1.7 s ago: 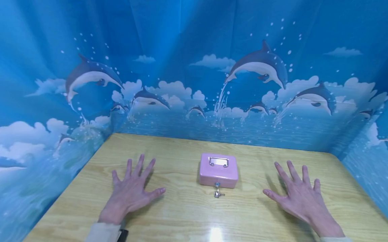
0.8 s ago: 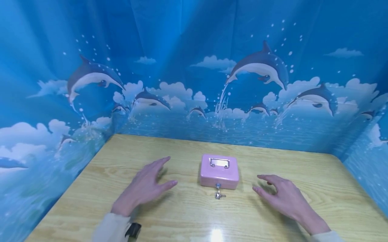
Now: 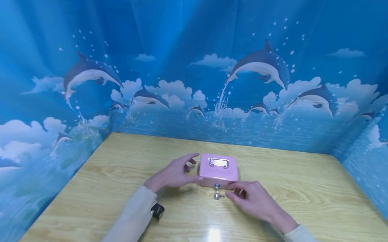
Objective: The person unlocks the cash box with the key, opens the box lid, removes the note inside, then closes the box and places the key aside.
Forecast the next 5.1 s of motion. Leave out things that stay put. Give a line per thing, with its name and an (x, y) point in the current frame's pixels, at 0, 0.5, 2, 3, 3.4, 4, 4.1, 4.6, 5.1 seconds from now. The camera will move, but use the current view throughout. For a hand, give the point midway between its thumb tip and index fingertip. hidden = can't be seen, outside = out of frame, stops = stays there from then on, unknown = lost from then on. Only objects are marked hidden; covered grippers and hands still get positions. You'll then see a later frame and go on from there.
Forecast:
left hand: (200, 165) (205, 165) (205, 169) (204, 169) (204, 168) (203, 164) (203, 163) (204, 157) (204, 153)
right hand: (225, 193) (216, 196) (235, 188) (232, 176) (233, 173) (236, 167) (237, 166) (238, 161) (238, 157)

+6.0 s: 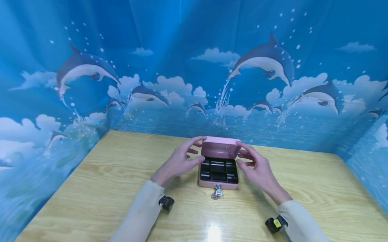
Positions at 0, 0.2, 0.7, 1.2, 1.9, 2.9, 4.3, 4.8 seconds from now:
black plastic coin tray: (218, 170) (218, 170) (218, 170) (218, 170) (217, 169) (217, 168) (249, 169) (257, 168)
left hand: (205, 148) (205, 147) (204, 147) (201, 166) (203, 170) (202, 169) (204, 167) (205, 167)
right hand: (237, 151) (237, 151) (236, 151) (235, 162) (218, 172) (217, 172) (251, 172) (259, 171)

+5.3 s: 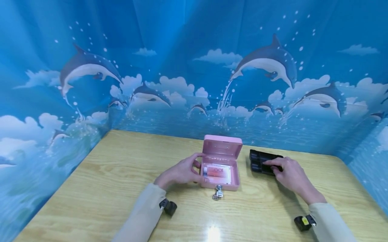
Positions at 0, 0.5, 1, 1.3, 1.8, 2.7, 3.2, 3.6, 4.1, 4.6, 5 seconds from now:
right hand: (268, 166) (270, 161) (270, 158) (270, 158) (262, 156) (244, 170) (232, 171) (223, 171) stops

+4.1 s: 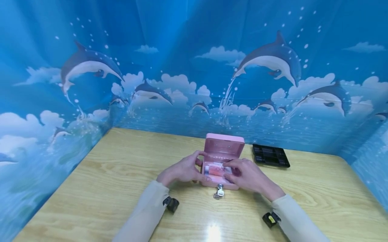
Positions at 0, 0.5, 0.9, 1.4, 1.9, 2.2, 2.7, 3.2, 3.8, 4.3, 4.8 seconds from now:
folded pink-red banknote: (219, 172) (220, 172) (221, 173) (221, 173) (223, 173) (225, 171) (233, 168) (246, 171) (259, 177) (260, 182) (260, 184)
right hand: (222, 171) (224, 169) (225, 171) (225, 171) (226, 168) (230, 165) (239, 161) (251, 162) (263, 167) (261, 173) (260, 175)

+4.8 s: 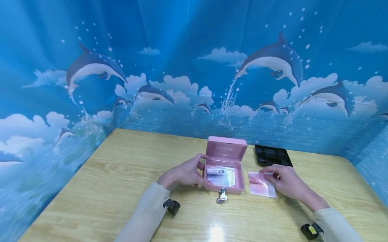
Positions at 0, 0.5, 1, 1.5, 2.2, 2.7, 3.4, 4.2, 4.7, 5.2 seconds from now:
right hand: (262, 176) (261, 178) (262, 175) (259, 174) (245, 174) (233, 172) (223, 173) (227, 172) (228, 175) (228, 177)

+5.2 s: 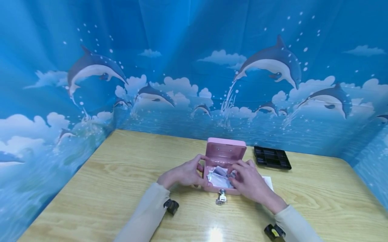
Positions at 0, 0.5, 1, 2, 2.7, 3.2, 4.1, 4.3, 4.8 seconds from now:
folded blue-white banknote: (221, 177) (221, 177) (225, 176) (249, 176) (269, 181) (283, 185) (290, 190) stops
right hand: (228, 178) (226, 177) (230, 171) (254, 168) (273, 171) (286, 175) (292, 181) (292, 181) (288, 183)

